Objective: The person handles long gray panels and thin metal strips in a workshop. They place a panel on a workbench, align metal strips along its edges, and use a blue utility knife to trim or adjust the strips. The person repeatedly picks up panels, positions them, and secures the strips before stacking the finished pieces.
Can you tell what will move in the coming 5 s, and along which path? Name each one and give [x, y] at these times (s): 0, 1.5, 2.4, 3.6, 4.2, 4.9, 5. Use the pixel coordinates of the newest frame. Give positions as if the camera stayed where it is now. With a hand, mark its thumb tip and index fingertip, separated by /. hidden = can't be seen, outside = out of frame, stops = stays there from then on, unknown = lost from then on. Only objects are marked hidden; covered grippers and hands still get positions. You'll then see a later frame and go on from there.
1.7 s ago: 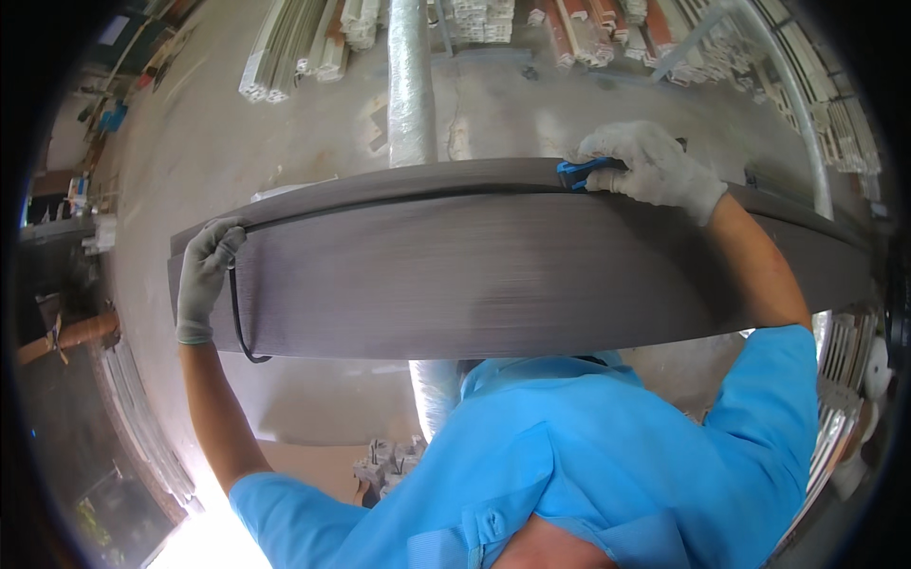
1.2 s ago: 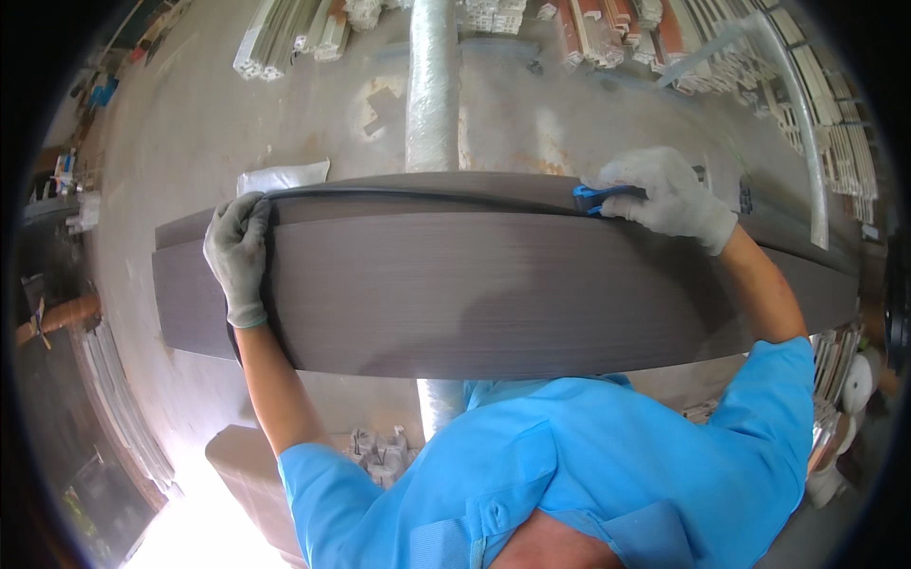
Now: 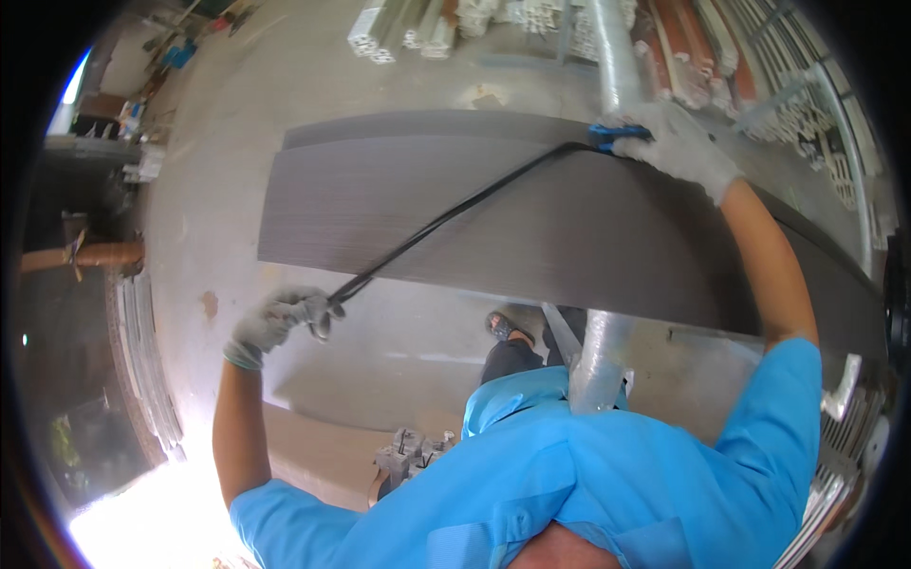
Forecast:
black rubber strip: [455, 211] [384, 141] [398, 147] [285, 151] [288, 156] [259, 165] [254, 167]
blue utility knife: [616, 135] [650, 156] [550, 136] [314, 132] [300, 135] [265, 151] [267, 160]
left hand: [319, 296]/[336, 305] [282, 166]/[289, 157] [271, 170]/[283, 165] [284, 155]/[298, 152] [300, 160]/[304, 157] [234, 151]/[254, 135] [248, 149]/[271, 137]
right hand: [618, 146]/[611, 119] [648, 169]/[644, 147] [555, 146]/[546, 125] [315, 138]/[314, 127] [301, 140]/[300, 131] [265, 159]/[256, 131] [265, 160]/[250, 127]

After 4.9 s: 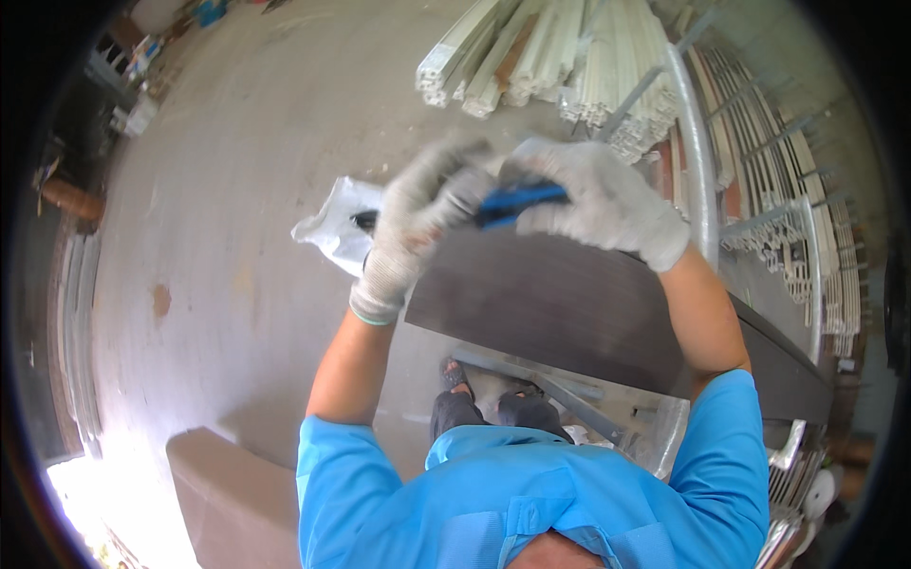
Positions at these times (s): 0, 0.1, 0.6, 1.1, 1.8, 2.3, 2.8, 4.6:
black rubber strip: [456, 201] [458, 202] [471, 210] [443, 198] [394, 198] [385, 200] [301, 175] outside
blue utility knife: [515, 202] [533, 221] [696, 242] [508, 268] [416, 254] [404, 258] [439, 370] outside
left hand: [468, 173]/[469, 161] [510, 191]/[511, 185] [570, 264]/[573, 241] [417, 217]/[435, 226] [383, 218]/[385, 240] [375, 219]/[373, 240] [304, 130]/[321, 143] [698, 523]/[687, 512]
right hand: [520, 214]/[514, 170] [536, 221]/[537, 170] [658, 275]/[649, 235] [471, 322]/[480, 307] [412, 276]/[439, 278] [401, 279]/[419, 279] [438, 377]/[449, 390] unknown

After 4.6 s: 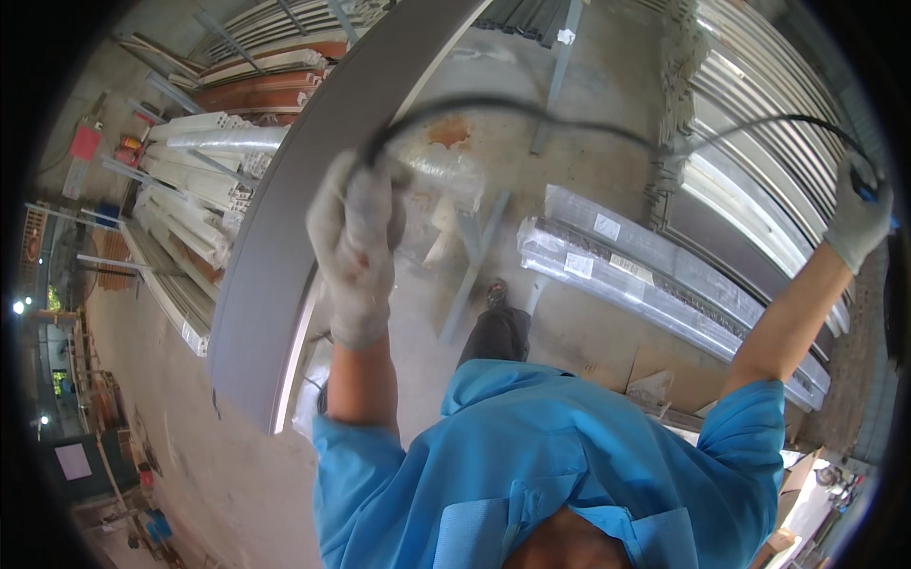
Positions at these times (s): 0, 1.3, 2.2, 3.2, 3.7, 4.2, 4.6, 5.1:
long gray panel: [292, 192] [292, 192] [292, 192] [292, 192] [422, 40] [424, 35] [430, 13] [426, 40]
black rubber strip: [598, 128] [430, 198] hidden hidden [416, 264] stops
blue utility knife: [861, 185] [656, 111] [711, 116] stops
left hand: [362, 186]/[400, 180] [452, 136]/[445, 122] outside [516, 20]/[505, 33] [435, 48]/[425, 61] [427, 41]/[421, 49] [466, 2]/[454, 6] outside

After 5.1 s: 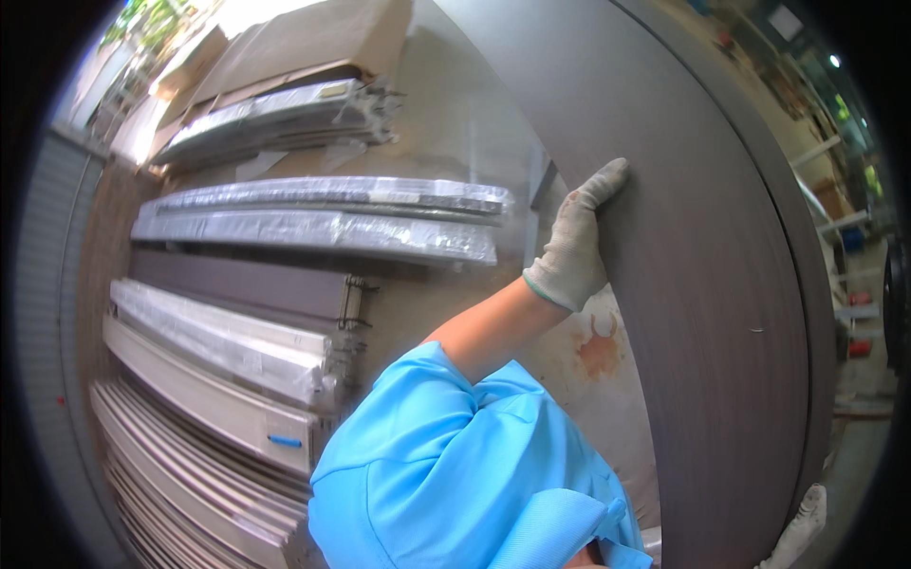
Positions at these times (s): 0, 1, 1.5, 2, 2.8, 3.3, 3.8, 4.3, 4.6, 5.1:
long gray panel: [705, 270] [471, 236] [347, 271] [307, 293] [313, 301] [315, 303] [334, 314] [331, 321] [343, 317] [328, 321]
left hand: [616, 162]/[633, 165] [407, 250]/[421, 251] [319, 293]/[338, 291] [280, 308]/[296, 306] [280, 307]/[295, 319] [286, 315]/[295, 321] [404, 333]/[418, 348] [348, 340]/[357, 348] [345, 334]/[354, 343] [345, 331]/[352, 340]
right hand: [813, 483]/[810, 485] [676, 229]/[699, 246] [529, 247]/[557, 259] [420, 277]/[439, 275] [392, 282]/[406, 283] [362, 279]/[379, 277] [429, 287]/[449, 285] [349, 283]/[361, 278] [489, 283]/[507, 289] [474, 300]/[491, 317]

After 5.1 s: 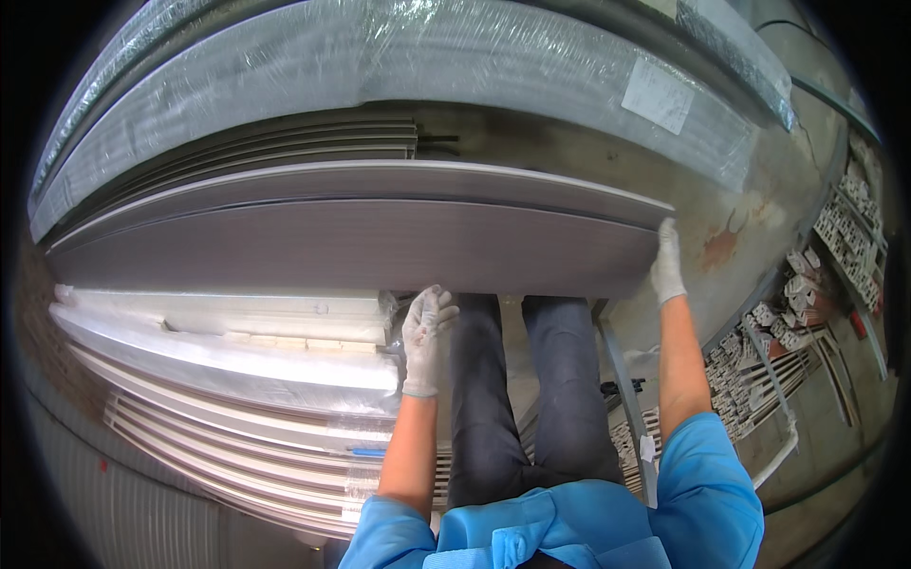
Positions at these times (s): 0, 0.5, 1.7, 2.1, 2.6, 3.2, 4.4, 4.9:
long gray panel: [356, 230] [273, 233] [152, 322] [152, 322] [152, 322] hidden hidden hidden
long gray panel: hidden hidden hidden hidden hidden outside outside [390, 549]
left hand: [428, 295]/[436, 289] [343, 304]/[351, 285] unknown
right hand: [669, 219]/[662, 222] [458, 201]/[489, 194] [637, 184]/[641, 170] [362, 368]/[377, 334] [408, 464]/[410, 453] [431, 526]/[426, 518] [416, 535]/[417, 531] [409, 529]/[406, 523]

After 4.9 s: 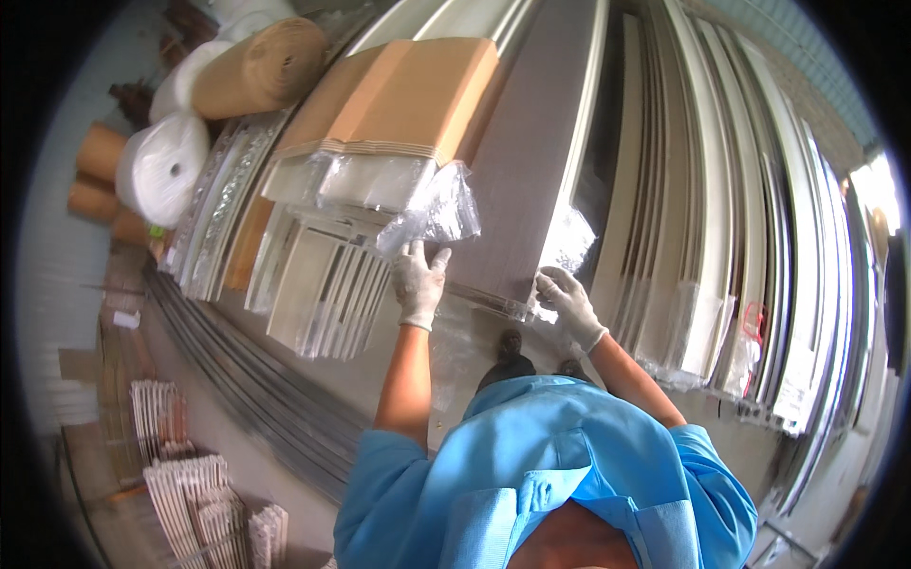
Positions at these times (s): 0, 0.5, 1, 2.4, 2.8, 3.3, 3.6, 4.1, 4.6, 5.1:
long gray panel: [524, 156] [532, 131] [523, 153] [548, 243] [548, 274] [560, 370] [559, 390] [543, 415] [501, 497] [603, 533]
left hand: [446, 250]/[419, 239] [441, 238]/[420, 239] [444, 251]/[436, 250] [463, 341]/[464, 344] [480, 363]/[478, 364] [525, 296]/[538, 307] [483, 454]/[491, 455] [518, 352]/[534, 362] [508, 392]/[528, 405] [613, 480]/[621, 473]
right hand: [541, 282]/[540, 276] [540, 255]/[541, 263] [549, 255]/[548, 267] [557, 399]/[552, 389] [553, 399]/[566, 391] [517, 566]/[526, 555] [542, 545]/[538, 539] outside outside outside

